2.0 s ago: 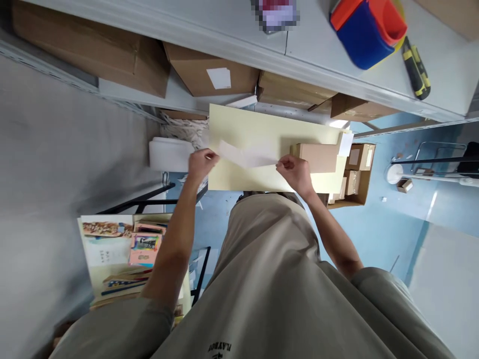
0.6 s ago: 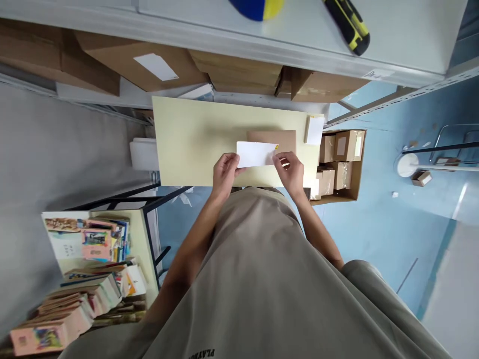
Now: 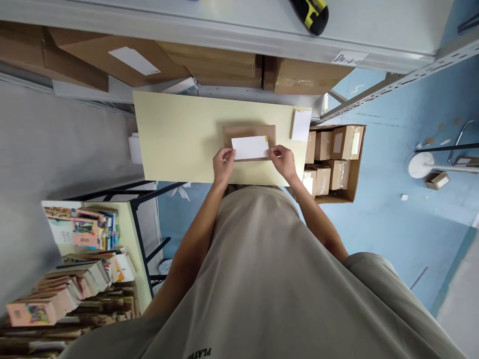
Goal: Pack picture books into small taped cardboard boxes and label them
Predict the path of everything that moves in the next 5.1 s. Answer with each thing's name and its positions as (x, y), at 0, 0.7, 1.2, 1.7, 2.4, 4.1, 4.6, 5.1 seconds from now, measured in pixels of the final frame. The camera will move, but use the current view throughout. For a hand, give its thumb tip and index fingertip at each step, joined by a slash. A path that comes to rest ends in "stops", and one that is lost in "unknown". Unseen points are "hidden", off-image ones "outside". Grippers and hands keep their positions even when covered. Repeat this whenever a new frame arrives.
small taped cardboard box: (249, 137) (249, 137) (249, 137) (249, 137) (249, 137) (223, 170) (312, 180) (341, 155)
left hand: (235, 148)/(233, 151) (234, 145)/(235, 149) (235, 145)/(235, 149) (235, 145)/(235, 149) (233, 149)/(235, 152) (204, 168)/(207, 161) (288, 175)/(291, 163) (332, 147)/(336, 138)
right hand: (266, 147)/(268, 154) (266, 146)/(264, 150) (259, 146)/(262, 136) (241, 154)/(243, 136) (234, 152)/(232, 136) (244, 180)/(244, 174) unknown

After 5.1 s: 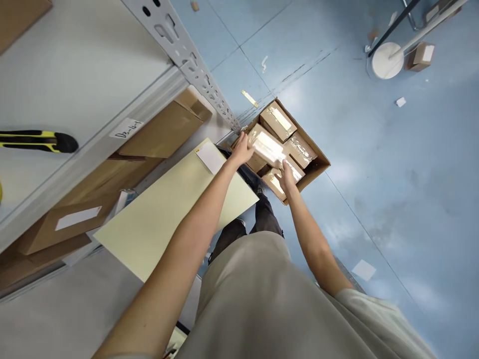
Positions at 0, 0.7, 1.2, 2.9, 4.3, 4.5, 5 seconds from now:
small taped cardboard box: (266, 147) (257, 149) (257, 149) hidden hidden hidden hidden
left hand: (252, 148)/(250, 137) (193, 229)/(199, 223) (126, 354)/(138, 323) outside outside outside/(140, 356) outside/(139, 358)
right hand: (283, 159)/(282, 159) (246, 170)/(240, 174) (107, 291)/(113, 291) unknown

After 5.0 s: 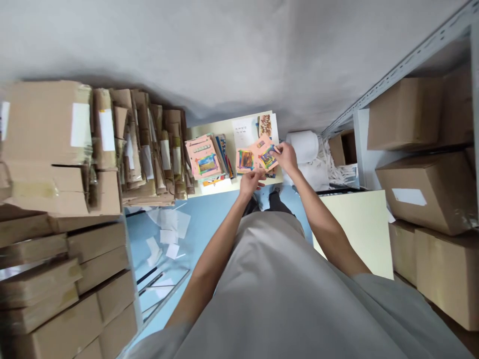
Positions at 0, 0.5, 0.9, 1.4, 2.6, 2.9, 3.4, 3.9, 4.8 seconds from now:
small pink picture book: (265, 153) (329, 220) (373, 318) outside outside (475, 317) outside outside (446, 314)
left hand: (264, 166)/(264, 175) (315, 213)/(308, 213) (354, 297)/(344, 280) (411, 344)/(393, 323) (439, 316)/(438, 300) (449, 286)/(417, 264) (463, 302)/(437, 279) (458, 311)/(432, 286) (439, 297)/(421, 271)
right hand: (270, 152)/(274, 151) (327, 221)/(325, 220) (365, 319)/(356, 304) (407, 340)/(408, 326) (470, 322)/(442, 294) (478, 332)/(440, 296) (472, 330)/(459, 308) outside/(443, 322) (459, 337)/(421, 304)

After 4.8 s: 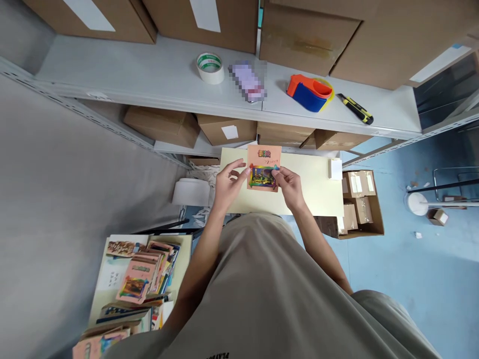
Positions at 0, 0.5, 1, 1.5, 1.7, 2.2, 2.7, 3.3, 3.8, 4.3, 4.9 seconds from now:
small pink picture book: (263, 168) (265, 172) (268, 169) (273, 169) (275, 165) (270, 180) (252, 189) (236, 166) stops
left hand: (252, 169)/(248, 164) (249, 171)/(249, 170) (255, 173)/(246, 171) (261, 170)/(258, 169) (266, 163)/(260, 175) (267, 182)/(259, 178) (246, 194)/(244, 190) (222, 188)/(227, 184) unknown
right hand: (272, 169)/(268, 174) (274, 175)/(275, 172) (281, 171)/(278, 163) (291, 164)/(285, 169) (299, 157)/(288, 172) (280, 182)/(275, 177) (257, 192)/(258, 188) (242, 179)/(243, 177) (207, 181)/(207, 181) unknown

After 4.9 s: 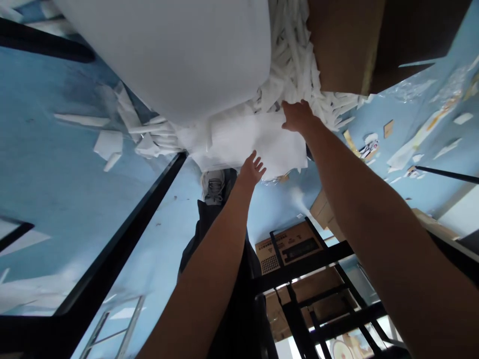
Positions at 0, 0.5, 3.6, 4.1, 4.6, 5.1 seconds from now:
white foam wrapping sheet: (262, 142) (290, 195) hidden outside outside outside
left hand: (256, 151)/(253, 150) (232, 176)/(265, 184) unknown
right hand: (274, 124)/(277, 107) (269, 170)/(274, 169) unknown

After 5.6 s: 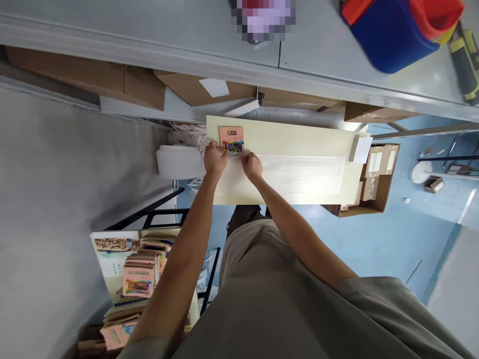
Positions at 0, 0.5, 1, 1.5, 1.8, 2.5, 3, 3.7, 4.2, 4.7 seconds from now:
small pink picture book: (232, 141) (245, 133) (311, 174) (308, 174) (306, 173) (305, 172) (309, 170) (310, 170) (306, 172) (292, 173)
white foam wrapping sheet: (281, 177) (281, 177) (281, 177) (281, 177) (281, 175) (272, 174) (263, 173) (270, 170) (261, 171) (258, 172)
left hand: (229, 147)/(222, 145) (235, 137)/(234, 140) (310, 178)/(303, 180) (304, 177)/(303, 179) (303, 176)/(301, 177) (303, 172)/(302, 175) (301, 173)/(301, 173) (319, 188)/(316, 176) (309, 186)/(306, 182) (302, 180)/(302, 191)
right hand: (243, 157)/(243, 159) (244, 159)/(246, 158) (320, 177)/(315, 183) (331, 177)/(329, 175) (332, 174)/(332, 176) (316, 175)/(313, 172) (310, 181)/(306, 171) (320, 172)/(318, 174) (304, 157)/(307, 155) (296, 156)/(295, 152)

